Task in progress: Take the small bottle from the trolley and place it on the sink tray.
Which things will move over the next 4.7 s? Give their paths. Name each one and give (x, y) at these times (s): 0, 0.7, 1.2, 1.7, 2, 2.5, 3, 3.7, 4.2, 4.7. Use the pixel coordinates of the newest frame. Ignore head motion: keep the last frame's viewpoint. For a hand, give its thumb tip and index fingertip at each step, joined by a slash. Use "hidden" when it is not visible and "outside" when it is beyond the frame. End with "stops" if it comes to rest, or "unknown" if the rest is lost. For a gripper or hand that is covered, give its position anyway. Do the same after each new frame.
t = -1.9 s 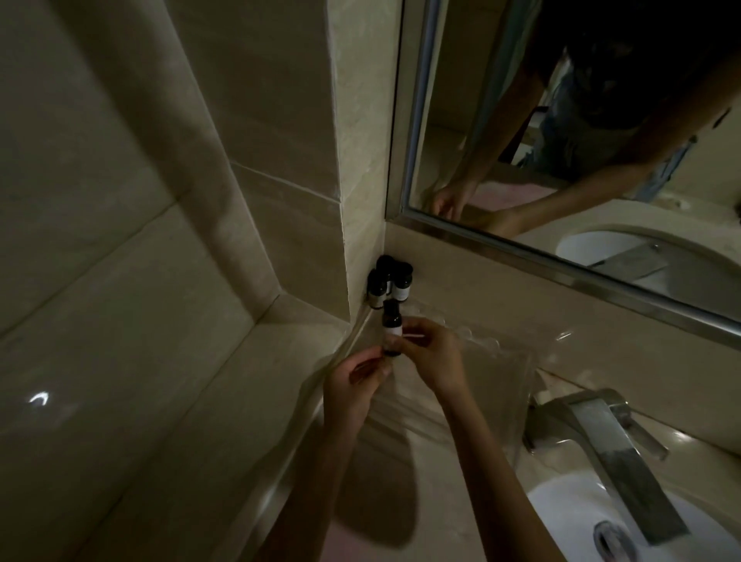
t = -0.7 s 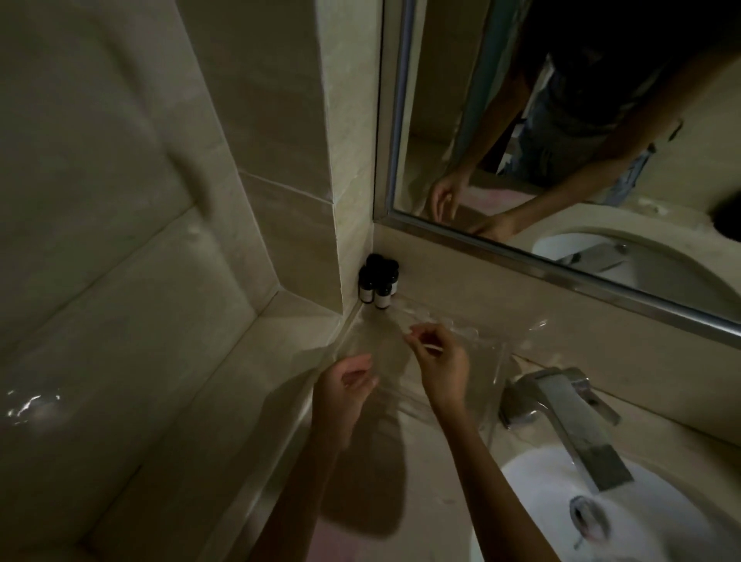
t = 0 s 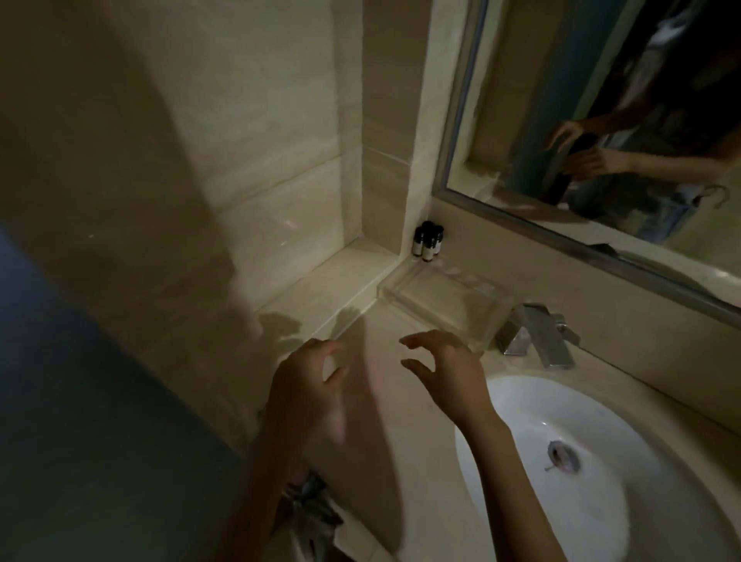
left hand: (345, 367)/(342, 349) outside unknown
right hand: (402, 360)/(400, 340) outside/(90, 532) unknown

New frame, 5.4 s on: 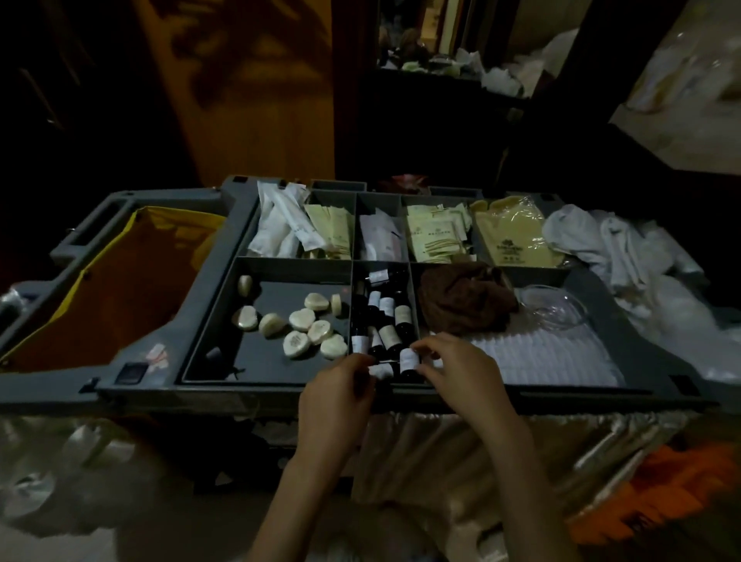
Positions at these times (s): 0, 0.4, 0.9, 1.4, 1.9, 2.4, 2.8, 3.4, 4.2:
small dark bottle with cream label: (389, 336) (389, 336) (389, 336) (389, 336) (394, 349) (380, 333) (362, 331) (355, 325) (355, 330)
left hand: (375, 375)/(374, 359) (367, 375)/(372, 355) (361, 353)/(366, 330) (358, 354)/(359, 324) (360, 352)/(362, 323) (371, 345)/(358, 313) (368, 346)/(367, 328) (361, 339)/(360, 324) (360, 347)/(359, 326)
right hand: (413, 359)/(409, 343) (398, 352)/(401, 318) (393, 326)/(394, 296) (386, 322)/(370, 308) (386, 325)/(375, 311) (375, 313)/(376, 292) (360, 302)/(362, 298) (391, 337)/(398, 313) (386, 360)/(391, 331)

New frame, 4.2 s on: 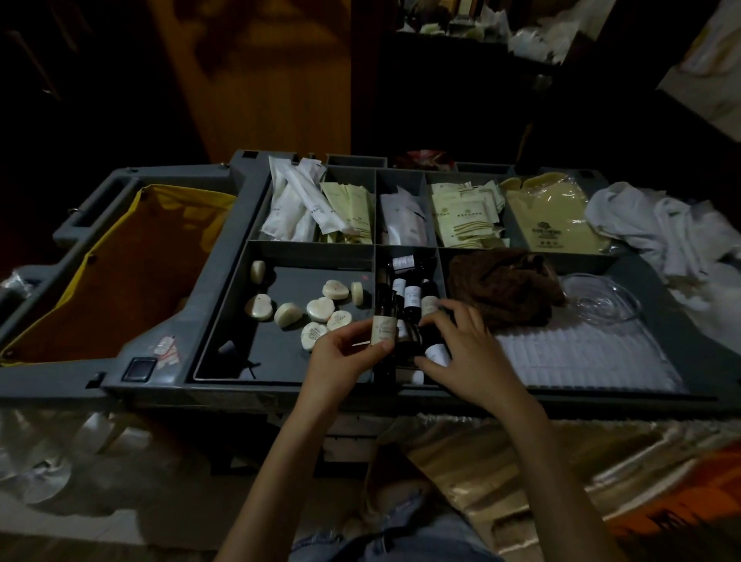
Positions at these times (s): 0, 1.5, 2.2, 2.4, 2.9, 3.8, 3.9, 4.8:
small dark bottle with cream label: (383, 324) (379, 321) (391, 318) (402, 321) (688, 420) hidden hidden hidden
small dark bottle with white label: (437, 351) (412, 318) (415, 319) (425, 318) (721, 444) hidden hidden hidden
left hand: (388, 343)/(387, 319) (383, 339)/(384, 317) (389, 341)/(388, 318) (393, 344)/(395, 322) (609, 439)/(614, 407) unknown
right hand: (415, 356)/(420, 325) (411, 320)/(411, 288) (400, 335)/(407, 299) (407, 336)/(412, 300) (619, 430)/(661, 404) unknown

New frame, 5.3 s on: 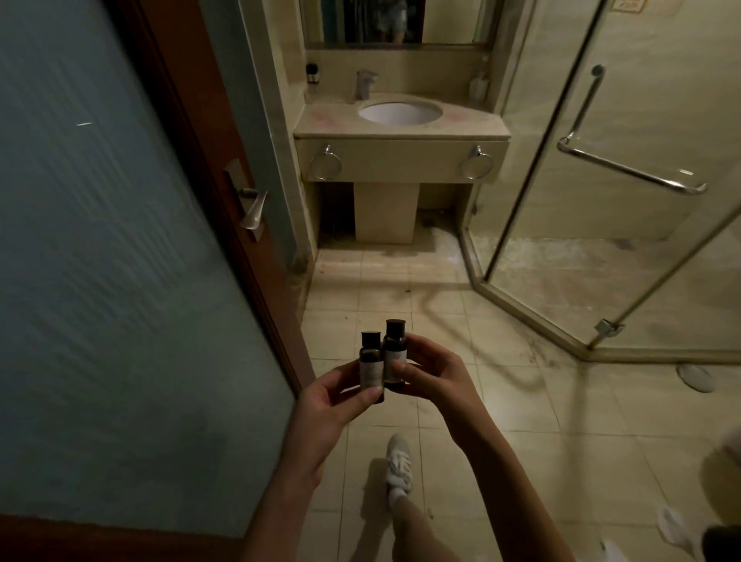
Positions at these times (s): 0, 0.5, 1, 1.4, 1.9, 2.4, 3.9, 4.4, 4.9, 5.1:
small dark bottle with cream label: (372, 367) (390, 200) (400, 169) (376, 127) (351, 91) (341, 75) (323, 70) (319, 78) stops
small dark bottle with white label: (395, 355) (406, 191) (413, 163) (387, 119) (361, 92) (349, 75) (328, 72) (324, 71) stops
left hand: (378, 394)/(373, 362) (397, 214)/(392, 202) (404, 181)/(402, 172) (381, 135)/(378, 131) (355, 98)/(352, 93) (345, 81)/(343, 77) (326, 75)/(325, 72) (323, 82)/(320, 82) stops
right hand: (394, 364)/(390, 335) (404, 196)/(401, 183) (410, 169)/(410, 160) (386, 125)/(385, 116) (358, 101)/(359, 93) (348, 82)/(345, 76) (326, 77)/(326, 75) stops

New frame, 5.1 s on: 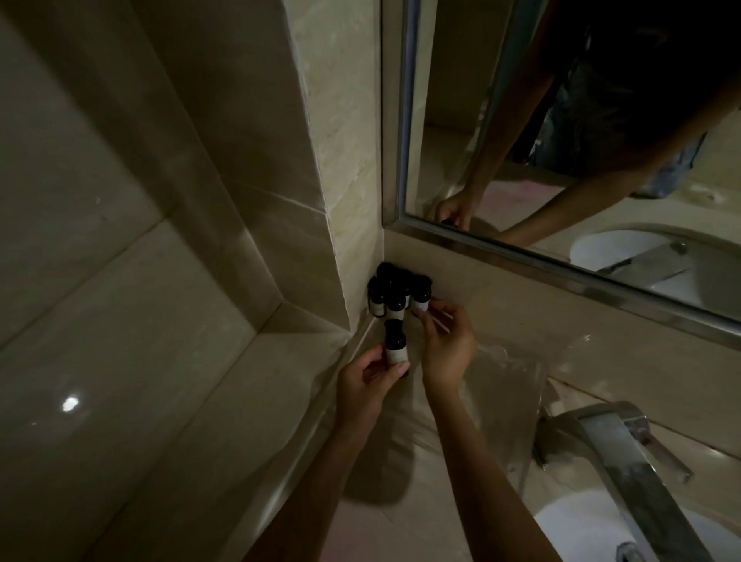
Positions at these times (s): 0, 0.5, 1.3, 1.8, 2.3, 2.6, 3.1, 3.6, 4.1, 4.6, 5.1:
small dark bottle with cream label: (396, 348) (397, 348) (402, 345) (417, 311) (414, 312) (412, 314) (412, 314) (412, 314) hidden hidden hidden
left hand: (406, 365)/(402, 349) (405, 366)/(403, 353) (401, 370)/(399, 347) (404, 367)/(396, 340) (404, 367)/(399, 342) (402, 385)/(398, 363) (404, 505)/(406, 479) outside unknown
right hand: (422, 310)/(432, 306) (424, 309)/(428, 298) (398, 352)/(401, 345) (414, 322)/(425, 312) (419, 326)/(426, 322) (428, 354)/(430, 347) (455, 482)/(453, 478) outside unknown

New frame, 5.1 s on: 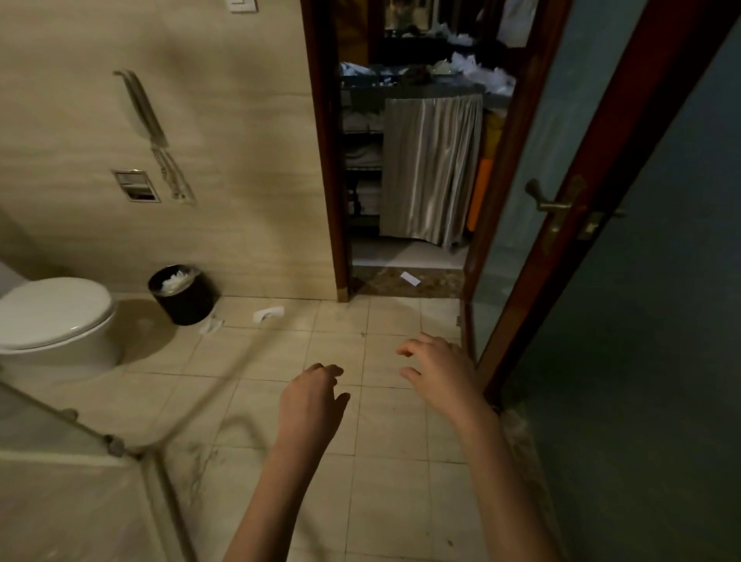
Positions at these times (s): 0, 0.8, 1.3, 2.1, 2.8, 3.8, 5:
left hand: (350, 380)/(345, 353) (465, 359)/(457, 335) (445, 292)/(439, 276) (395, 155)/(392, 148) (381, 114)/(382, 111) (380, 92)/(381, 88) (378, 75)/(380, 72)
right hand: (398, 361)/(392, 340) (501, 347)/(495, 329) (470, 290)/(466, 279) (415, 154)/(413, 147) (394, 111)/(395, 108) (390, 91)/(389, 88) (390, 88)/(390, 74)

